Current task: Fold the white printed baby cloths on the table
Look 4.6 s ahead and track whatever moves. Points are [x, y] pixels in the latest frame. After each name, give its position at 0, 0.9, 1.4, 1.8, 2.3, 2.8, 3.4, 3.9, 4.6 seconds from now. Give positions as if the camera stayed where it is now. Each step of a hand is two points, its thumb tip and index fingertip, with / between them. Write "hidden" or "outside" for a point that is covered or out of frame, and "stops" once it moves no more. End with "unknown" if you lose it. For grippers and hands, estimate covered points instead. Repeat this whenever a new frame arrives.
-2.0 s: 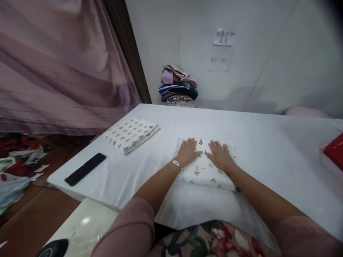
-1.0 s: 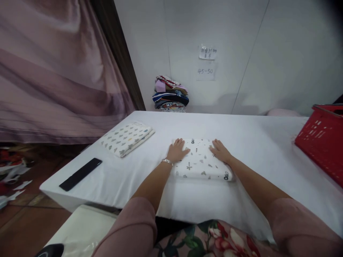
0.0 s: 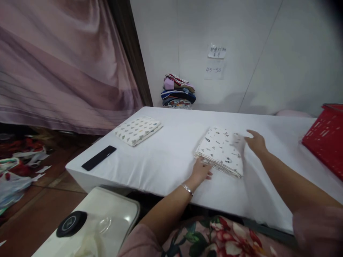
left hand: [213, 164]/[206, 159] [196, 150]/[197, 151] [195, 151]/[197, 152] [194, 150]/[197, 153] [195, 151]/[196, 151] [196, 151]/[196, 154] [195, 149]/[196, 153] [197, 153]/[196, 155] [197, 149]/[195, 156]
right hand: [246, 135]/[246, 131] [202, 156]/[202, 153] [201, 151]/[200, 154] [200, 151]/[200, 154] [201, 150]/[202, 155] [202, 149]/[202, 153] [201, 153]/[201, 155] [204, 150]/[205, 154] [200, 155]/[199, 155]

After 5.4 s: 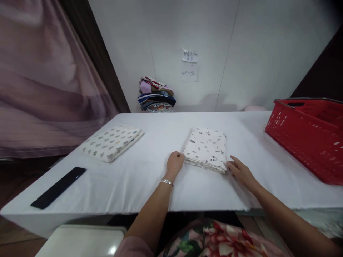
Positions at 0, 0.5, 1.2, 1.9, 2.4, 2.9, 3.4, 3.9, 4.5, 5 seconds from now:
white baby cloth with small scattered prints: [206, 148] [214, 152] [213, 152] [211, 153] [210, 153] [210, 153] [209, 153] [207, 152] stops
left hand: [182, 155]/[182, 157] [194, 169]/[195, 170] [194, 164]/[193, 166] [196, 159]/[193, 159] [197, 160]/[194, 161] [197, 160]/[195, 161] [197, 160]/[195, 162] [197, 160]/[195, 161] stops
right hand: [227, 163]/[228, 157] [237, 164]/[236, 158] [194, 159]/[191, 152] [194, 136]/[194, 138] [194, 135]/[196, 140] [192, 134]/[193, 138] [190, 132]/[192, 136] [187, 141]/[186, 136] [184, 150]/[184, 144] [192, 155]/[191, 148]

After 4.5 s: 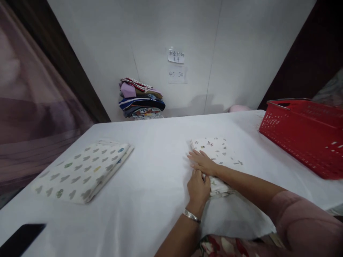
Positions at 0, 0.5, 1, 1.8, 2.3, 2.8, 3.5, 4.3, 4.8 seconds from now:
white baby cloth with small scattered prints: [215, 163] [218, 162] [216, 164] [225, 165] [232, 166] [231, 162] [230, 160] [225, 165] [212, 118]
left hand: [204, 177]/[204, 176] [204, 175]/[204, 177] [205, 177]/[202, 177] [227, 191]/[225, 188] [208, 178]/[207, 177] [198, 145]/[195, 149] [197, 144]/[195, 147] [202, 144]/[201, 146] [196, 108]/[195, 98]
right hand: [190, 167]/[187, 157] [201, 172]/[197, 161] [230, 165]/[228, 155] [246, 161]/[246, 153] [230, 199]/[222, 178] [233, 201]/[223, 184] [236, 205]/[230, 186] [218, 138]/[218, 135] [232, 102]/[231, 88]

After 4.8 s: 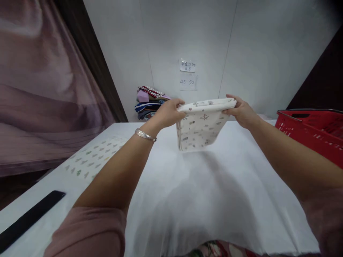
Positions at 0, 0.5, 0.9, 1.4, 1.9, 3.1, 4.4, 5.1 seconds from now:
white baby cloth with small scattered prints: [203, 125] [190, 164] [189, 165] [189, 167] [188, 167] stops
left hand: [184, 115]/[186, 106] [176, 197]/[183, 187] [177, 194]/[182, 185] [172, 192]/[177, 187] [178, 193]/[179, 185] [173, 164]/[173, 160] [173, 164]/[173, 161] [172, 160]/[167, 155]
right hand: [223, 111]/[225, 97] [221, 184]/[212, 175] [213, 186]/[205, 178] [215, 184]/[204, 178] [197, 167]/[192, 164] [169, 147]/[170, 146] [170, 146]/[169, 147] [170, 144]/[167, 140]

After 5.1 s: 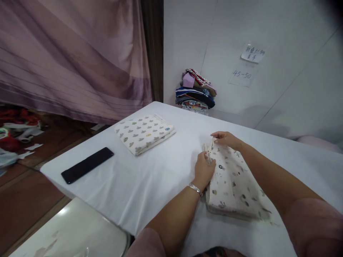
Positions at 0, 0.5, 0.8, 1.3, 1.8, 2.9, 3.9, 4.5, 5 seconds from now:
left hand: [214, 161]/[207, 153] [215, 163]/[213, 164] [217, 162]/[213, 166] [216, 163]/[213, 167] [214, 160]/[209, 158] [215, 162]/[209, 152] [211, 162]/[207, 155] stops
right hand: [215, 142]/[210, 136] [212, 143]/[207, 137] [211, 142]/[206, 137] [208, 146]/[203, 141] [210, 147]/[204, 142] [212, 148]/[206, 145] [208, 147]/[202, 138] [208, 147]/[206, 141] [210, 144]/[207, 140]

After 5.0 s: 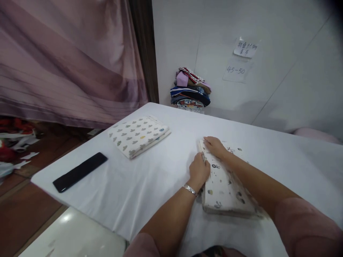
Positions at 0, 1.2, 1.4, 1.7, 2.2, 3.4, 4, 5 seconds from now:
right hand: [205, 143]/[202, 139] [207, 144]/[205, 144] [206, 144]/[204, 145] [203, 143]/[202, 144] [207, 143]/[206, 142] [207, 148]/[204, 147] [206, 147]/[201, 147] [204, 143]/[202, 142]

